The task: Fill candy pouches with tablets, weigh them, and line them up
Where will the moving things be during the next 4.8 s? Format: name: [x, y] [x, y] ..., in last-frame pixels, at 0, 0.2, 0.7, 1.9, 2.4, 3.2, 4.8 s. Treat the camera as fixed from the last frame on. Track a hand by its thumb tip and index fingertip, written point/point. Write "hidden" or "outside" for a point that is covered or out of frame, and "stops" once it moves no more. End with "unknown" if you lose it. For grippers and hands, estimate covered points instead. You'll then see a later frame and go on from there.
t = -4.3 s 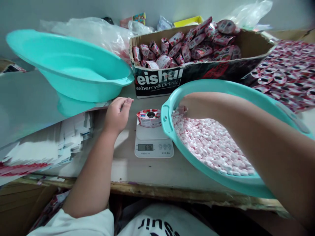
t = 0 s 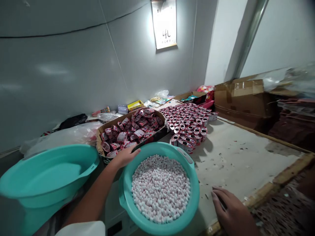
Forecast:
black printed cardboard box of pouches: [131, 135] [131, 135] [131, 134] [132, 133] [132, 131] stops
left hand: [140, 148]/[138, 145] [133, 135]/[133, 140] [103, 137]/[99, 138] [93, 144]/[94, 143] [94, 140]/[93, 138] [95, 138]/[92, 136] [97, 146]/[90, 140]
right hand: [212, 192]/[210, 190] [212, 192]/[210, 192] [159, 116]/[161, 115] [168, 121]/[167, 117] [168, 121]/[168, 117] [164, 122]/[163, 117] [165, 128]/[167, 125]

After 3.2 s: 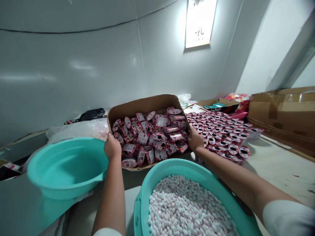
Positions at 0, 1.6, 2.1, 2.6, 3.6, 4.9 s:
pink berry-print candy pouch: hidden hidden hidden hidden [176, 196] [159, 188]
left hand: [113, 136]/[110, 133] [114, 146]/[108, 137] [116, 151]/[105, 143] [130, 164]/[131, 154] [176, 205]/[174, 185] [161, 196]/[159, 178]
right hand: [191, 132]/[189, 125] [192, 139]/[193, 136] [285, 207]/[273, 196] outside outside/[185, 222] outside/[180, 225]

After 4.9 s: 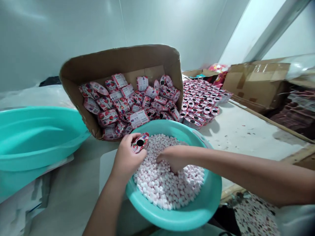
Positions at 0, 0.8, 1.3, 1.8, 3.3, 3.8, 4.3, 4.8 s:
pink berry-print candy pouch: [140, 143] [149, 152] [148, 146] [146, 146] [148, 149] [147, 153] [149, 150] [150, 151]
handful of pale pink tablets: hidden [152, 143] hidden hidden [162, 168] [153, 142] [153, 143] [153, 144]
left hand: [142, 148]/[140, 135] [150, 157]/[154, 150] [145, 152]/[150, 140] [144, 152]/[148, 139] [144, 155]/[150, 145] [148, 156]/[150, 152] [146, 155]/[149, 149] [145, 157]/[149, 148]
right hand: [173, 172]/[158, 167] [155, 154]/[149, 148] [179, 187]/[170, 200] [160, 150]/[157, 154] [165, 179]/[157, 168] [153, 149]/[150, 147] [166, 158]/[159, 140] [169, 182]/[160, 170]

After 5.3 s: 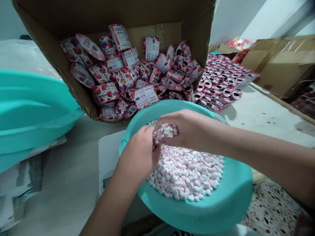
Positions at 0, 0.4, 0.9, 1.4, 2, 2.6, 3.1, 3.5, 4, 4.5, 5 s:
pink berry-print candy pouch: [157, 138] [161, 136] [161, 136] [158, 139] [162, 136] [162, 136] [161, 136] [159, 136] [157, 139] [159, 135] [161, 132]
handful of pale pink tablets: [168, 131] [173, 147] [178, 162] [171, 136] [179, 141] [185, 145] [173, 132] hidden hidden hidden hidden
left hand: [156, 143]/[158, 136] [154, 144]/[159, 135] [154, 144]/[160, 135] [156, 143]/[160, 136] [155, 143]/[159, 135] [154, 145]/[159, 139] [154, 144]/[160, 137] [154, 143]/[157, 129] [156, 141]/[158, 134] [154, 141]/[158, 128] [157, 135]/[159, 123]
right hand: [167, 138]/[159, 136] [186, 162]/[170, 133] [184, 168]/[175, 156] [169, 144]/[159, 139] [186, 168]/[172, 141] [180, 150]/[177, 150] [172, 139]/[172, 133] [171, 135]/[169, 137] [168, 133]/[161, 135] [167, 136]/[160, 130] [163, 138]/[156, 126]

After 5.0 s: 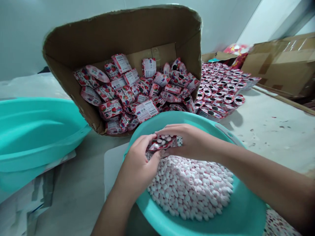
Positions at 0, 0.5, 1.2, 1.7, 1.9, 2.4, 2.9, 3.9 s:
pink berry-print candy pouch: [161, 144] [165, 140] [169, 131] [166, 129] [169, 125] [169, 130] [168, 122] [167, 127]
left hand: [157, 148]/[159, 136] [155, 148]/[154, 131] [154, 146]/[157, 131] [154, 146]/[148, 127] [154, 145]/[145, 125] [154, 143]/[144, 125] stops
right hand: [164, 150]/[156, 139] [164, 145]/[161, 137] [169, 134]/[167, 128] [170, 130]/[168, 125] [171, 128]/[170, 125] [169, 126]/[171, 125] [170, 121]/[172, 122] [168, 129]/[168, 126]

